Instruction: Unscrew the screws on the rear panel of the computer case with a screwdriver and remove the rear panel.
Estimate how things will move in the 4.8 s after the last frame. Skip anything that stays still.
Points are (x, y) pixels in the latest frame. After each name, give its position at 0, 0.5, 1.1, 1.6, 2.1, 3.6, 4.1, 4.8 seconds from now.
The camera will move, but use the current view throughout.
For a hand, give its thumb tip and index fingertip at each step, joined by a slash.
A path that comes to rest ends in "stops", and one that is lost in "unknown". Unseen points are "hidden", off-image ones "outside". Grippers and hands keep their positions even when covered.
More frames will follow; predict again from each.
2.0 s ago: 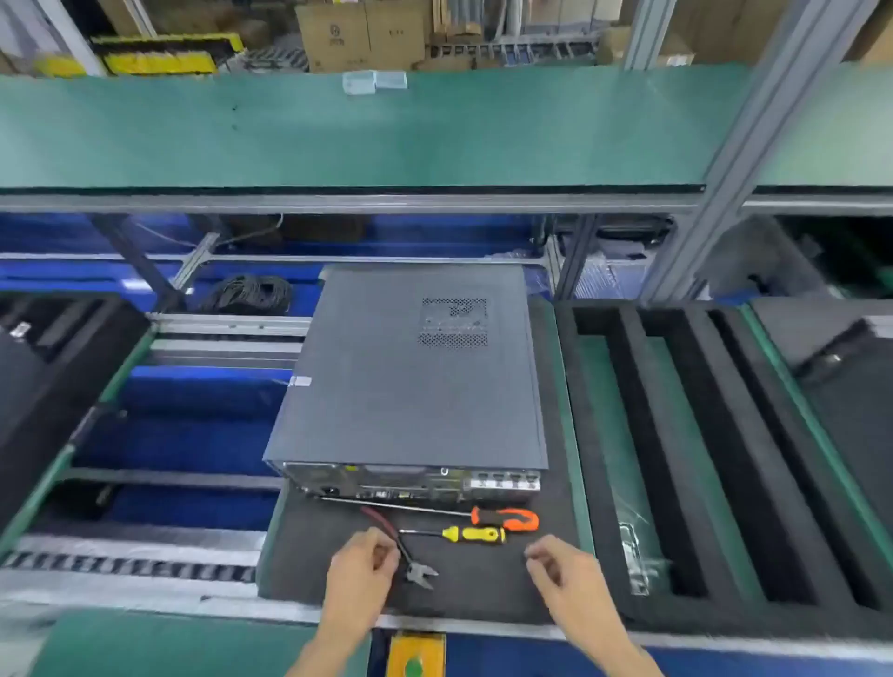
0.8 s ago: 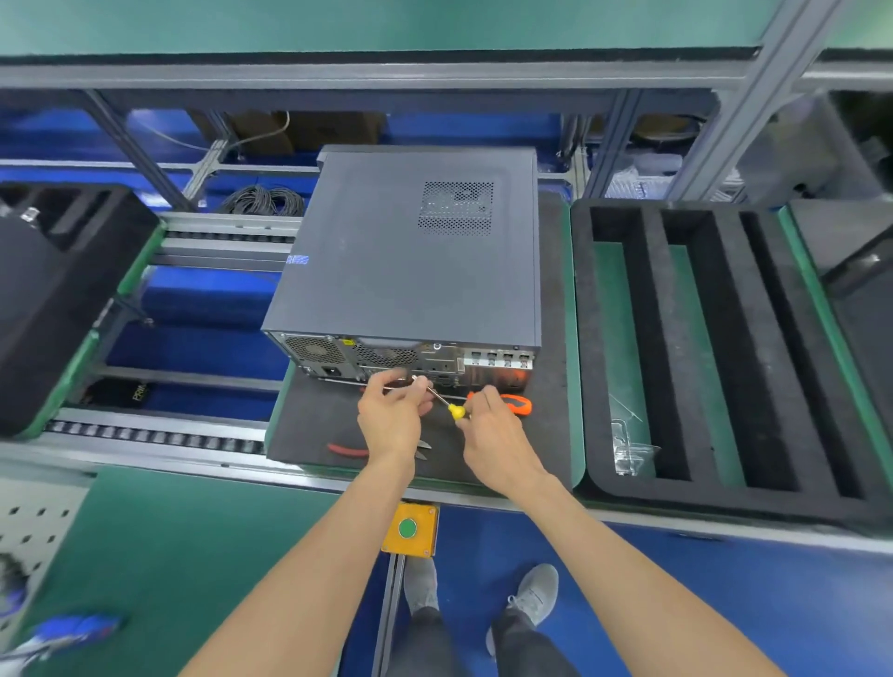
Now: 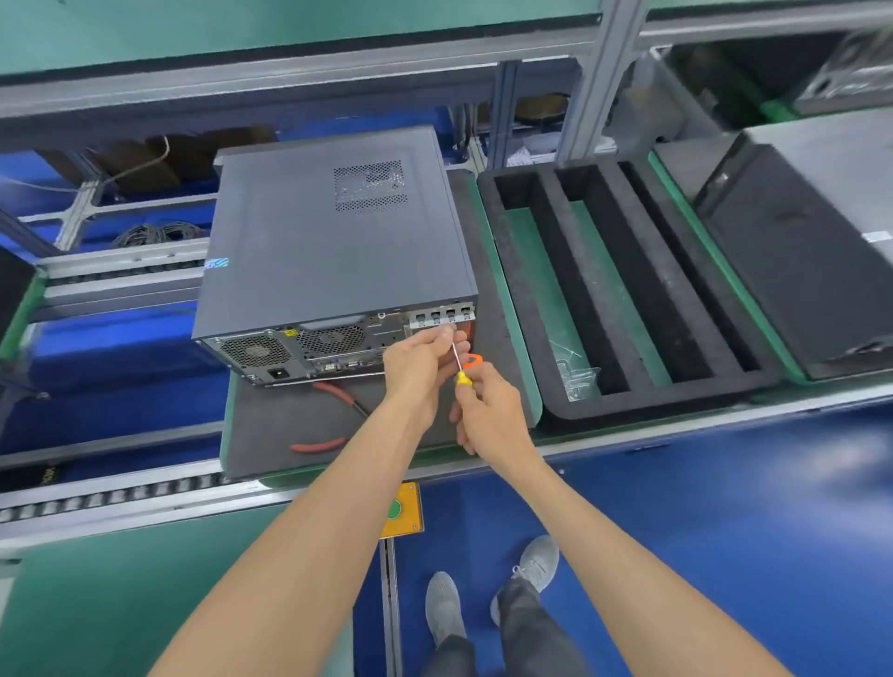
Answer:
yellow-handled screwdriver: (462, 378) (471, 351) (463, 342) (463, 341) (468, 352) stops
left hand: (447, 336)/(455, 330) (459, 320)/(466, 313) (457, 318)/(467, 315) (457, 311)/(465, 312) (457, 313)/(465, 312) (452, 318)/(468, 314) (453, 318)/(467, 314) (455, 307)/(466, 311)
right hand: (464, 381)/(453, 381) (475, 352)/(461, 357) (469, 351)/(448, 366) (465, 345)/(448, 374) (457, 344)/(448, 370) (466, 347)/(456, 368) (453, 345)/(467, 357) (466, 347)/(460, 367)

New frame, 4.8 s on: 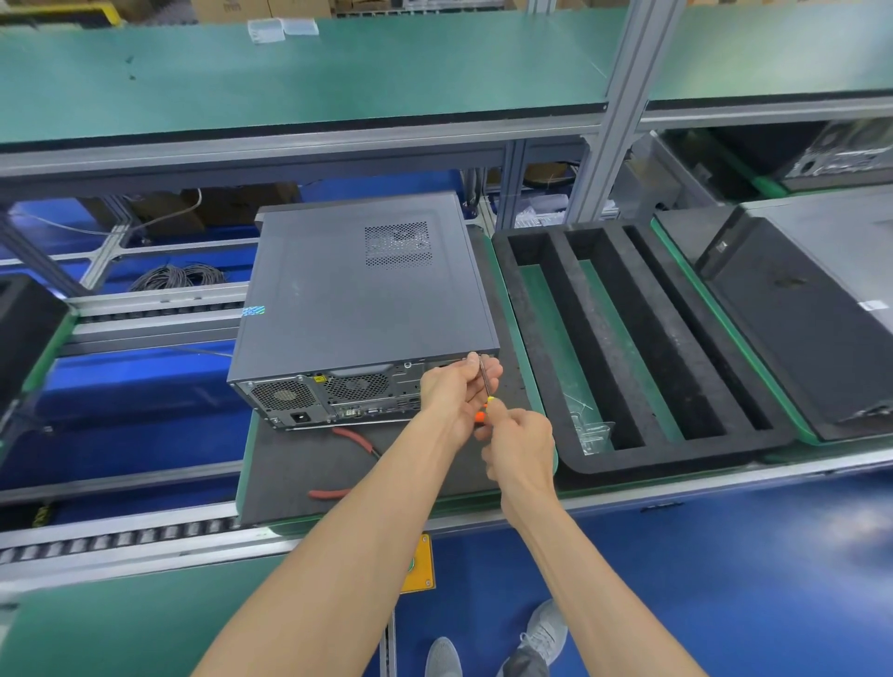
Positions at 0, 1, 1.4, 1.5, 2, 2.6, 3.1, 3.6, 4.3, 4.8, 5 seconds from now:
yellow-handled screwdriver: (490, 399) (496, 403) (489, 402) (490, 403) (497, 403) (494, 407) (402, 414) (313, 431) (312, 424) (301, 434) (294, 436)
left hand: (478, 359)/(489, 363) (481, 360)/(493, 360) (479, 369)/(494, 361) (477, 369)/(494, 361) (483, 357)/(495, 362) (477, 361)/(485, 359) (356, 380)/(382, 387) (308, 394)/(316, 384) stops
right hand: (489, 398)/(483, 418) (504, 401)/(488, 428) (499, 392)/(483, 411) (494, 396)/(480, 416) (487, 391)/(495, 404) (502, 406)/(484, 424) (411, 421)/(392, 439) (320, 436)/(300, 454) (313, 429)/(309, 450) (291, 450)/(291, 465) (284, 451)/(274, 469)

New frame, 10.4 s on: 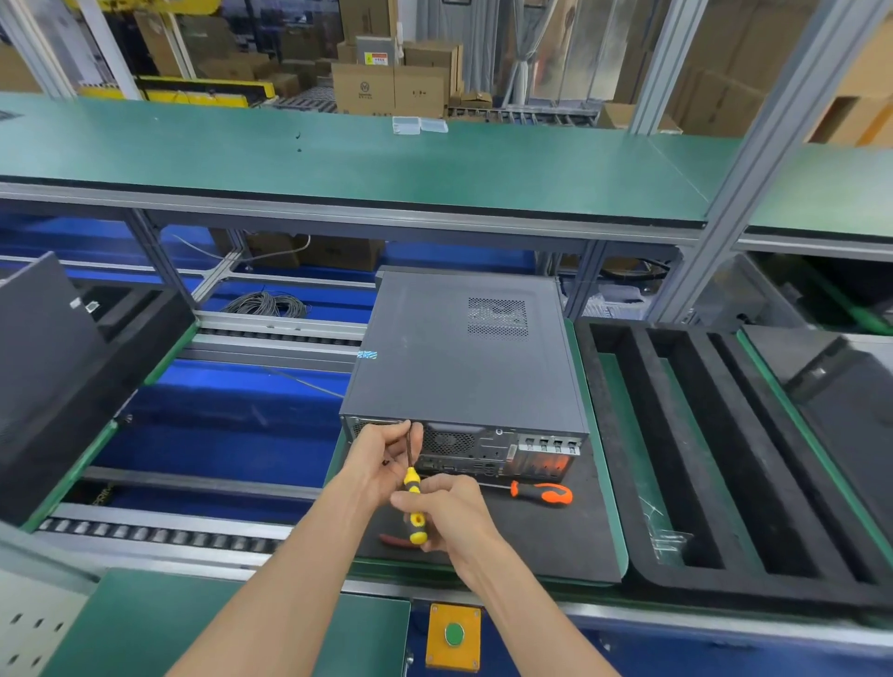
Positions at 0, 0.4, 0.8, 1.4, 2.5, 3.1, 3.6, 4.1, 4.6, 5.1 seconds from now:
yellow-handled screwdriver: (412, 482) (440, 482) (491, 447) (488, 442) (618, 447) (794, 457) (845, 494) (811, 483) (853, 494) (858, 483)
grey case side panel: (467, 345) (467, 345) (467, 346) (463, 357) (588, 314) (668, 366) (737, 396) (763, 376) (811, 391) (815, 402)
left hand: (413, 425)/(415, 420) (397, 432)/(403, 444) (436, 406)/(441, 437) (446, 417)/(442, 444) (544, 327)/(531, 332) (623, 333)/(607, 334) (704, 340)/(690, 341) (770, 313)/(760, 319) (835, 335)/(826, 339) (783, 349)/(790, 359)
right hand: (389, 497)/(401, 498) (441, 509)/(427, 502) (463, 451)/(458, 455) (457, 423)/(456, 437) (576, 443)/(576, 407) (748, 428)/(748, 431) (795, 464)/(798, 467) (808, 452)/(809, 456) (868, 474)/(834, 469) (874, 468)/(831, 455)

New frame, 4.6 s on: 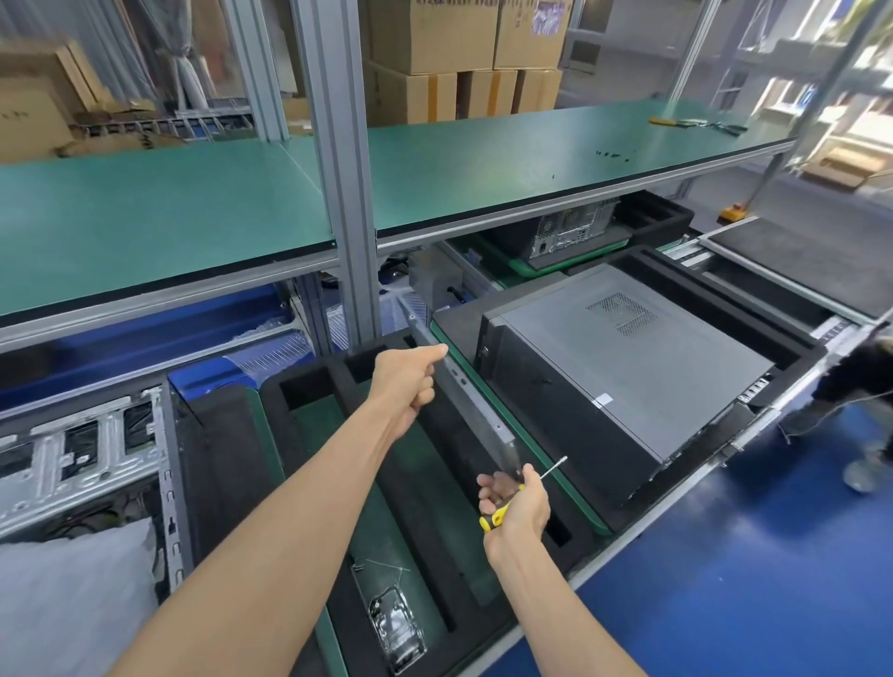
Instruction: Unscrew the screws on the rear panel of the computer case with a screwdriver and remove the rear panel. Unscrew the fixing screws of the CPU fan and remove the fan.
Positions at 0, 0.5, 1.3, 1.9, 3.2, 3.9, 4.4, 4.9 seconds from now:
yellow-handled screwdriver: (516, 496) (506, 499) (413, 535) (405, 523) (155, 535) (101, 535) (95, 441) (83, 443)
white foam sheet: (70, 600) (70, 600) (70, 600) (70, 600) (96, 604) (71, 594) (32, 476) outside
left hand: (445, 350)/(439, 357) (413, 381)/(425, 385) (384, 527)/(395, 537) (371, 505)/(399, 506) outside/(43, 537) (25, 581)/outside outside outside
right hand: (520, 467)/(497, 477) (513, 475)/(481, 479) (416, 540)/(403, 551) (411, 531)/(394, 541) (137, 553)/(133, 563) (41, 583)/(83, 521) outside/(60, 429) (1, 473)/(40, 461)

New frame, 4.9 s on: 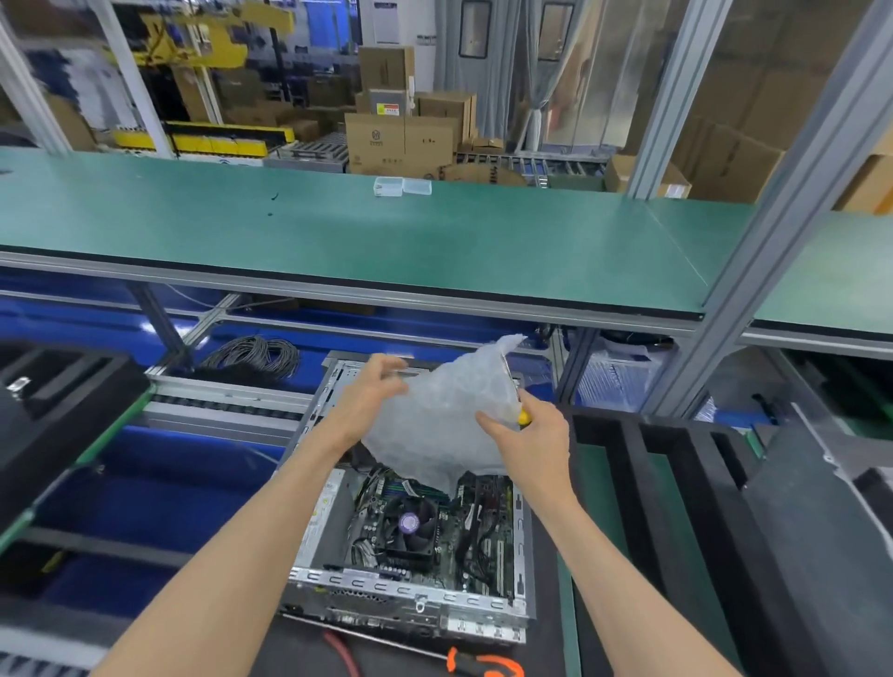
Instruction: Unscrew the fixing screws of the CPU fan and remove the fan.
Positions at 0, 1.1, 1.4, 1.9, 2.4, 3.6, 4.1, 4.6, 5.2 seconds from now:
yellow-handled screwdriver: (523, 415) (297, 488) outside outside outside (465, 456) (461, 469) (459, 471) (431, 481)
white foam sheet: (444, 416) (174, 604) outside outside outside hidden hidden hidden hidden
left hand: (416, 385)/(414, 379) (124, 570)/(52, 547) outside outside outside (429, 519)/(434, 496) (420, 525)/(450, 497) (420, 518)/(445, 503) (423, 515)/(444, 495)
right hand: (478, 409)/(492, 412) (265, 490)/(282, 498) outside outside outside (453, 456)/(462, 446) (455, 472)/(459, 462) (450, 475)/(456, 465) (444, 483)/(433, 481)

